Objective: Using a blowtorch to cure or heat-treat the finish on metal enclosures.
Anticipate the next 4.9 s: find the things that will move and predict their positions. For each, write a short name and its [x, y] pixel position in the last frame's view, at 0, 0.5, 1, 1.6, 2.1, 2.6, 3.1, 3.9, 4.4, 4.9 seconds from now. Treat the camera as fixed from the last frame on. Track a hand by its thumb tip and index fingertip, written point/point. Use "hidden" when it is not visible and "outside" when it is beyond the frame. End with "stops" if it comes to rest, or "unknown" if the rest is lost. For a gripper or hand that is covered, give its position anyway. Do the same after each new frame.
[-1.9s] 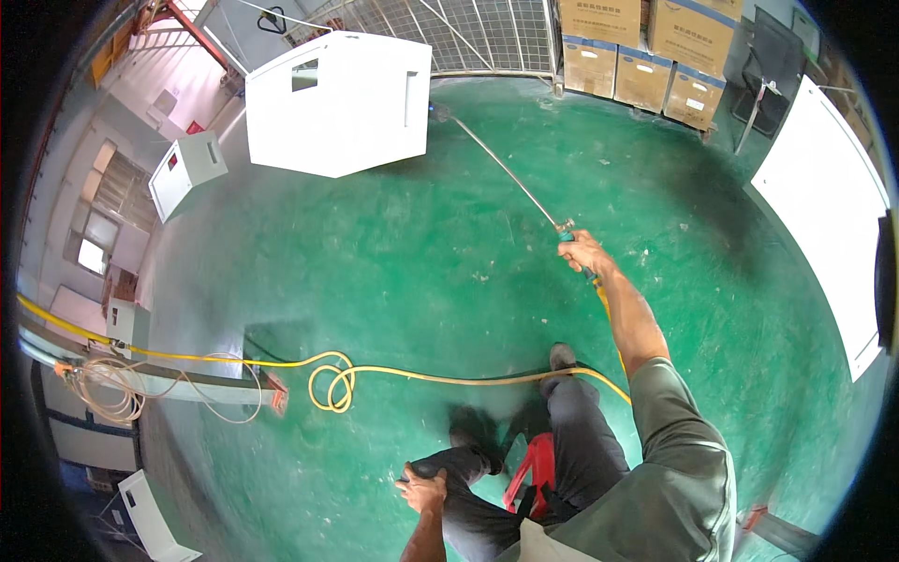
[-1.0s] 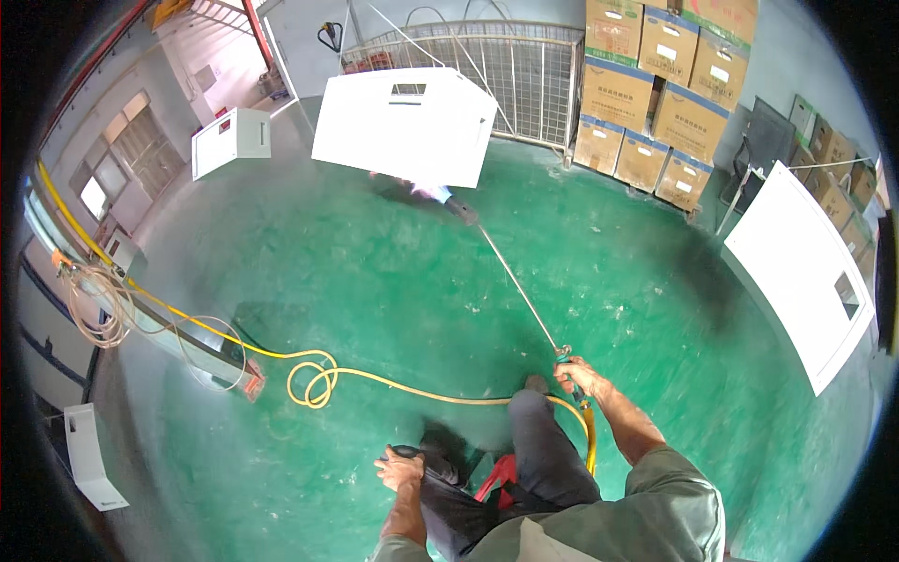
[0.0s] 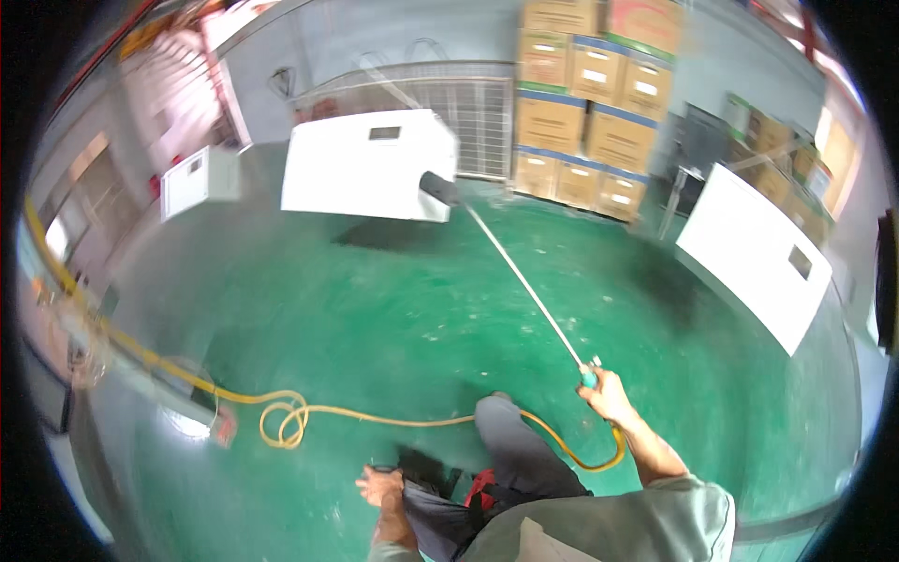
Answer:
long gas blowtorch with yellow hose: [528, 287] [688, 250] [758, 229] [763, 240] [768, 266] [693, 287] [677, 368] [675, 382] [681, 387] [697, 355]
white metal enclosure with window cutout: [754, 256] [754, 256] [754, 256] [804, 273] [808, 283] [820, 297] stops
left hand: [398, 474]/[363, 469] [393, 474]/[383, 477] [396, 473]/[377, 473] [395, 468]/[370, 468] [383, 467]/[371, 473] [369, 460]/[359, 465] [387, 469]/[348, 457] [375, 459]/[355, 459] [379, 468]/[364, 455] [386, 471]/[351, 459]
right hand: [578, 389]/[579, 376] [671, 319]/[675, 327] [730, 273]/[733, 280] [734, 268]/[738, 275] [736, 301]/[738, 310] [614, 332]/[615, 338] [568, 396]/[574, 397] [604, 393]/[603, 397] [606, 389]/[606, 395] [625, 384]/[627, 391]

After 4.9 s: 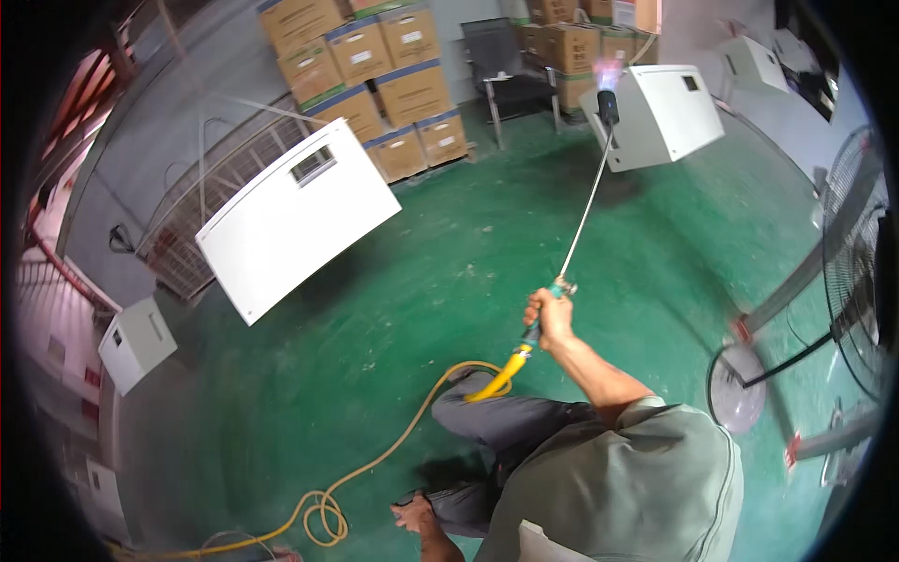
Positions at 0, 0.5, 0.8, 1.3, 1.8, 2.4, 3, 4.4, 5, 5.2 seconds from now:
long gas blowtorch with yellow hose: [580, 228] [503, 214] [429, 242] [419, 289] [475, 321] [540, 293] [505, 316] [478, 273] [394, 324] [357, 319]
left hand: [420, 493]/[388, 505] [425, 492]/[396, 509] [426, 491]/[394, 506] [427, 495]/[397, 513] [427, 498]/[397, 514] [426, 497]/[395, 512] [426, 496]/[395, 512] [428, 497]/[398, 514] stops
right hand: [534, 294]/[539, 298] [590, 310]/[587, 294] [531, 316]/[529, 302] [539, 349]/[537, 334] [578, 372]/[577, 360] [601, 363]/[604, 357] [603, 386]/[600, 374] [580, 347]/[581, 342] [505, 363]/[498, 350] [450, 346]/[451, 338]

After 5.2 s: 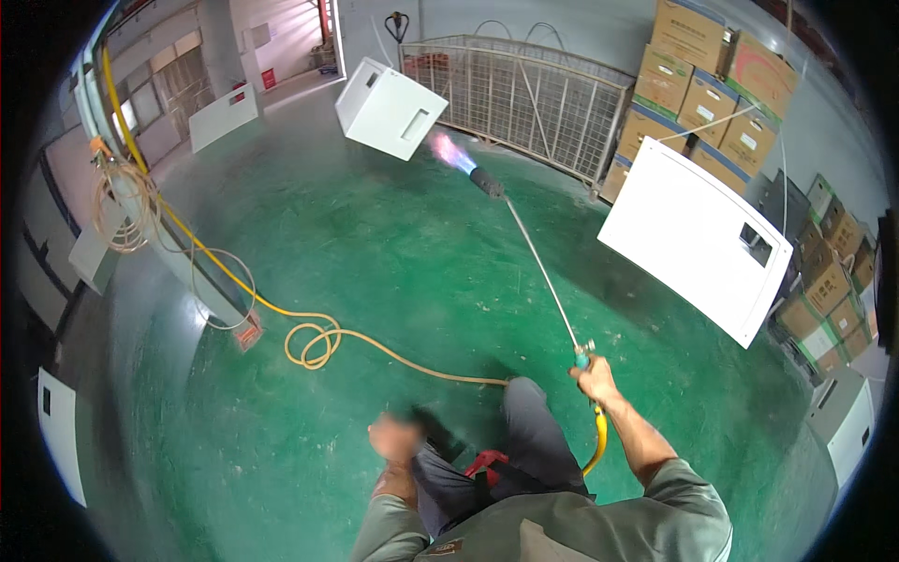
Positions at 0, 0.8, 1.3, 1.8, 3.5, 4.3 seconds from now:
long gas blowtorch with yellow hose: [546, 277] [485, 238] [502, 216] [515, 240] [525, 258] [490, 270]
right hand: [574, 370]/[580, 366] [521, 304]/[525, 304] [521, 290]/[525, 290] [532, 312]/[536, 312] [540, 322]/[543, 323] [516, 333]/[518, 331]

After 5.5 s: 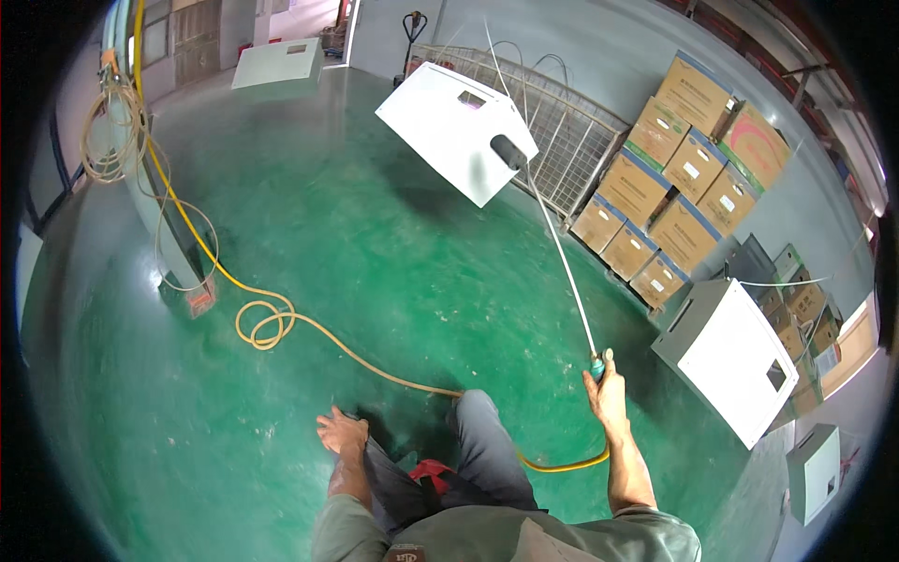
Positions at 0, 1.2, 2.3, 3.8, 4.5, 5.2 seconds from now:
long gas blowtorch with yellow hose: [562, 256] [536, 151] [575, 204] [571, 325] [570, 327] [574, 343]
right hand: [585, 374]/[600, 358] [593, 228]/[604, 217] [616, 310]/[631, 298] [487, 306]/[484, 315] [489, 308]/[486, 316] [470, 315]/[460, 326]

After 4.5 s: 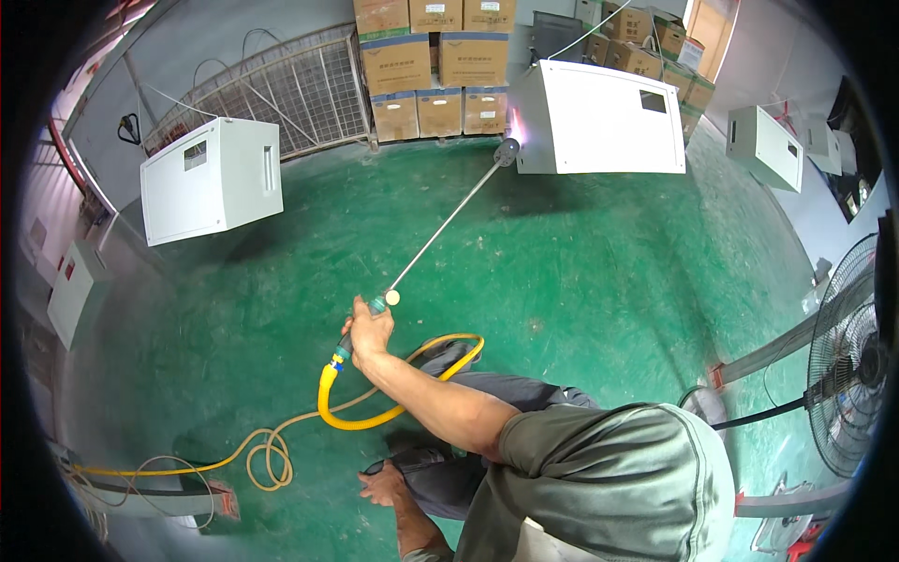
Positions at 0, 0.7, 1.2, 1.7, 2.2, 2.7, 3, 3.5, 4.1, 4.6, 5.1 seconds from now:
long gas blowtorch with yellow hose: [433, 239] [445, 252] [425, 258] [367, 172] [416, 374] [449, 382] [442, 379] [437, 385] hidden hidden hidden
left hand: [387, 462]/[356, 475] [386, 462]/[354, 477] [387, 465]/[356, 480] [381, 467]/[352, 481] [449, 393]/[408, 399] [465, 373]/[448, 375] [465, 372]/[452, 371] [452, 385]/[442, 390] [461, 362]/[452, 366] [464, 356]/[453, 360] [468, 354]/[456, 356]
right hand: [356, 296]/[362, 304] [344, 328]/[349, 340] [346, 342]/[355, 350] [414, 266]/[416, 258] [452, 376]/[445, 366] [460, 389]/[455, 380] [452, 390]/[445, 379] [458, 389]/[455, 380] [461, 381]/[460, 377] [463, 368]/[464, 367] [460, 376]/[460, 371]

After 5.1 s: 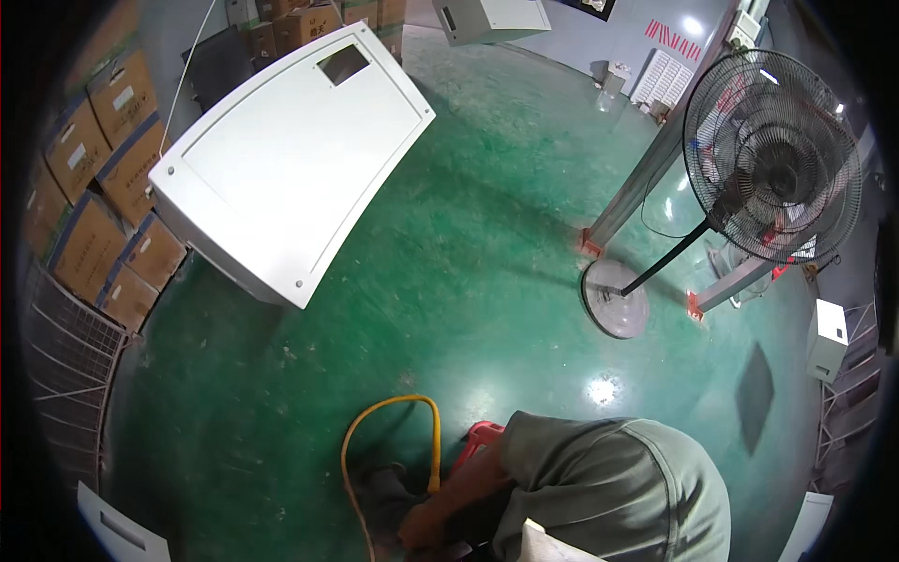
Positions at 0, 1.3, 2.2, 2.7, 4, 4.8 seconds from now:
long gas blowtorch with yellow hose: hidden [425, 558] [421, 556] outside outside outside
left hand: [422, 543]/[414, 549] [442, 552]/[431, 556] [438, 548]/[425, 552] [426, 535]/[407, 538] [421, 544]/[404, 549] [417, 545]/[405, 549]

